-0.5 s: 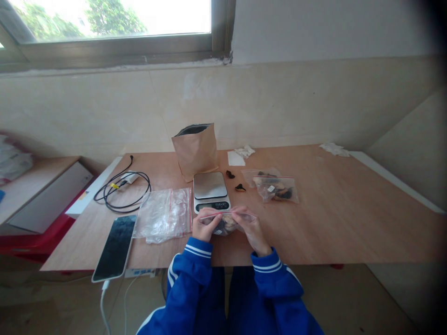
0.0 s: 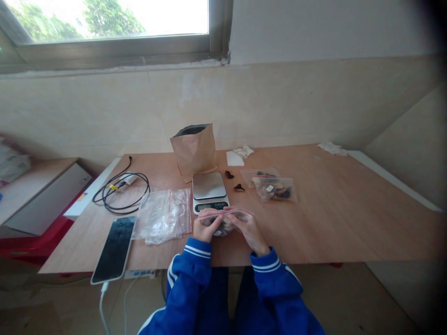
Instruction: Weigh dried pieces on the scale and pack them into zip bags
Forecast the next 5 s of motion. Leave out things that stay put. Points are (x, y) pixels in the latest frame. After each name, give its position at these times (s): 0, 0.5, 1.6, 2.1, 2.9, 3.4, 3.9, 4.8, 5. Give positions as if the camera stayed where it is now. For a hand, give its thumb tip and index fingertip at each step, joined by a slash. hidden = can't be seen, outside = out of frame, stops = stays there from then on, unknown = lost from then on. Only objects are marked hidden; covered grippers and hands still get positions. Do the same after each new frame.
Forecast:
filled clear zip bag: (224, 222) (224, 222) (222, 223) (224, 223) (282, 205) (281, 194) stops
left hand: (222, 216)/(222, 216) (223, 215)/(224, 215) (208, 209)/(214, 214) unknown
right hand: (229, 216)/(225, 215) (229, 216)/(226, 214) (237, 208)/(230, 210) (249, 205)/(233, 214) (273, 201)/(282, 191) (251, 184)/(256, 174) (228, 176)/(224, 177) (215, 163)/(207, 157) (196, 149)/(188, 138)

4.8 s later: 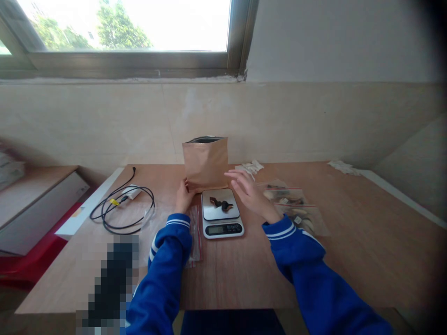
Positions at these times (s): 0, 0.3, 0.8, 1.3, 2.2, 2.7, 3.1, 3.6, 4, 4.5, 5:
brown kraft paper pouch: (205, 164) (207, 171) (212, 180) (212, 185) (212, 186) (211, 171) (208, 167) stops
dark round dried piece: hidden hidden hidden hidden hidden (235, 193) (227, 198) stops
pale wedge-shaped dried piece: hidden hidden hidden hidden hidden (240, 193) (231, 196) (222, 199) (212, 210) (215, 211) (215, 211)
rounded tan dried piece: hidden hidden hidden hidden hidden (246, 192) (238, 195) (230, 198) (217, 208) (239, 194) (240, 198)
left hand: (197, 188)/(187, 178) (195, 193)/(191, 183) (198, 192)/(195, 180) (195, 192)/(196, 182) (195, 194)/(196, 184) (195, 191)/(194, 186) stops
right hand: (234, 182)/(224, 174) (215, 167)/(206, 154) (210, 178)/(213, 180) (206, 186)/(206, 184) (213, 198)/(205, 191) (239, 196)/(234, 187) (227, 194)/(224, 194) (223, 202)/(224, 194) (213, 215)/(211, 201) (235, 198)/(240, 189) (237, 201)/(241, 193)

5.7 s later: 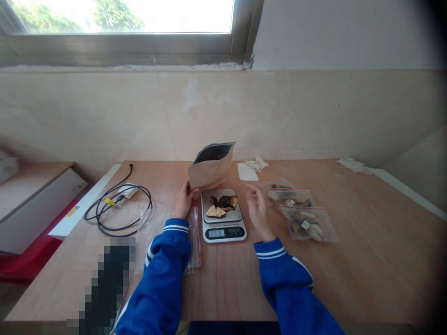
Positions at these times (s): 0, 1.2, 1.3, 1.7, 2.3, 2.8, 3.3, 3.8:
brown kraft paper pouch: (211, 167) (215, 186) (215, 186) (212, 180) (217, 173) (215, 181) (220, 190) (219, 189)
tan dried piece with dark rim: hidden hidden hidden (226, 180) (234, 214) (231, 212) stops

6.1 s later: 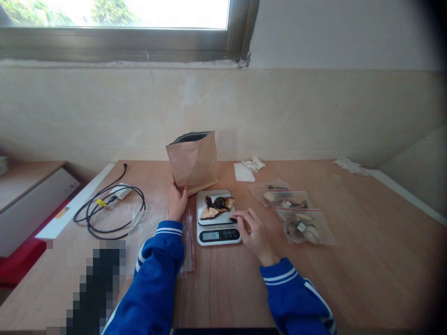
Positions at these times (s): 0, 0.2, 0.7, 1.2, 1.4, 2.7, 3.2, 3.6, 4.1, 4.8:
dark curled dried piece: (209, 201) (209, 201) (209, 201) (209, 201) (209, 201) (214, 187) (231, 195) (243, 201) (259, 208) (259, 208)
tan dried piece with dark rim: (235, 220) (232, 218) (227, 214) stops
small brown dried piece: (244, 223) (245, 223) (245, 223) (245, 223) (245, 223) (245, 223) (245, 223) (247, 210) (216, 201) (214, 204)
left hand: (186, 188)/(180, 181) (186, 188)/(180, 182) (186, 188)/(180, 181) (186, 189)/(180, 181) (187, 189)/(180, 180) (187, 189)/(182, 181) (187, 188)/(182, 181) (188, 188)/(181, 180) (186, 188)/(180, 180) (165, 199)/(174, 194)
right hand: (239, 219)/(232, 216) (255, 216)/(247, 216) (226, 217)/(229, 209) (249, 205)/(251, 198) (253, 213)/(257, 206) (215, 185)/(207, 184) (252, 212)/(248, 208) (243, 211)/(241, 204) (219, 200)/(215, 192) (268, 251)/(263, 238)

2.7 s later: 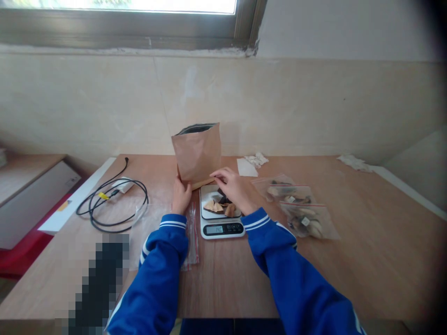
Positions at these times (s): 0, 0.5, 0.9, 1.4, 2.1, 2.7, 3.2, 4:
dark curled dried piece: (217, 181) (234, 189) (247, 195) (262, 203) stops
small brown dried piece: (248, 217) (248, 217) (251, 204) (220, 194) (218, 198) (218, 198) hidden hidden
empty clear zip bag with red strip: hidden hidden hidden hidden hidden (170, 233) (208, 246) (193, 212)
left hand: (190, 183)/(184, 175) (190, 183)/(184, 175) (190, 183)/(183, 174) (189, 182)/(182, 175) (168, 192)/(178, 187) (187, 241)/(184, 232) (203, 271)/(202, 252) (177, 209)/(177, 214)
right hand: (219, 178)/(210, 177) (256, 206)/(251, 203) (247, 205)/(244, 198) (222, 193)/(218, 185) (271, 245)/(266, 232) (272, 245)/(265, 239) (215, 254)/(207, 248) (236, 220)/(229, 211)

